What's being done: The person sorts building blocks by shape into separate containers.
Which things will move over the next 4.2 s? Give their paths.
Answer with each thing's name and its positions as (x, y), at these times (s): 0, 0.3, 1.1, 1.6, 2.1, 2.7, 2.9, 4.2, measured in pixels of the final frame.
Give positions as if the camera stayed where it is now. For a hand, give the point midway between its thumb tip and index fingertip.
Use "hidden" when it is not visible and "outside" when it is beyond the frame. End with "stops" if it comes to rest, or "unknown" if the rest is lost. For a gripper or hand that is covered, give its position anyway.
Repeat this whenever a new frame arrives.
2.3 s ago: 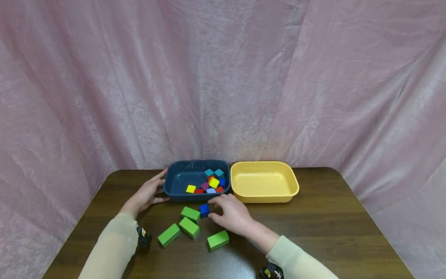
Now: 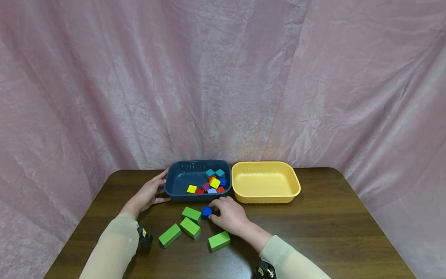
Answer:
blue cube: (207, 212) (207, 212) (209, 211) (211, 206) (214, 199) (217, 182) (218, 177) (219, 170)
right hand: (208, 212) (208, 213) (209, 211) (211, 206) (213, 198) (216, 183) (217, 179) (219, 170)

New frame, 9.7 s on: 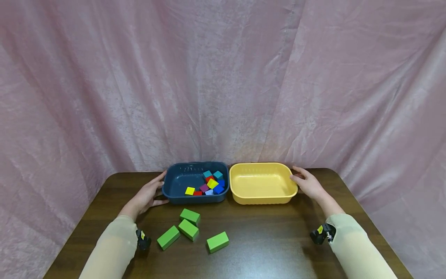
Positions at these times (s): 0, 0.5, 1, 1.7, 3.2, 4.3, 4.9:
left hand: (163, 176) (164, 176) (164, 176) (163, 176) (189, 203) (210, 243) (210, 243)

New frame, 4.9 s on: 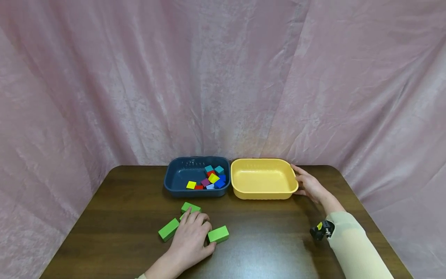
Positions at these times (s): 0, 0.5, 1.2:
green rectangular block: (218, 235) (225, 231) (230, 211)
left hand: (211, 237) (217, 231) (223, 213)

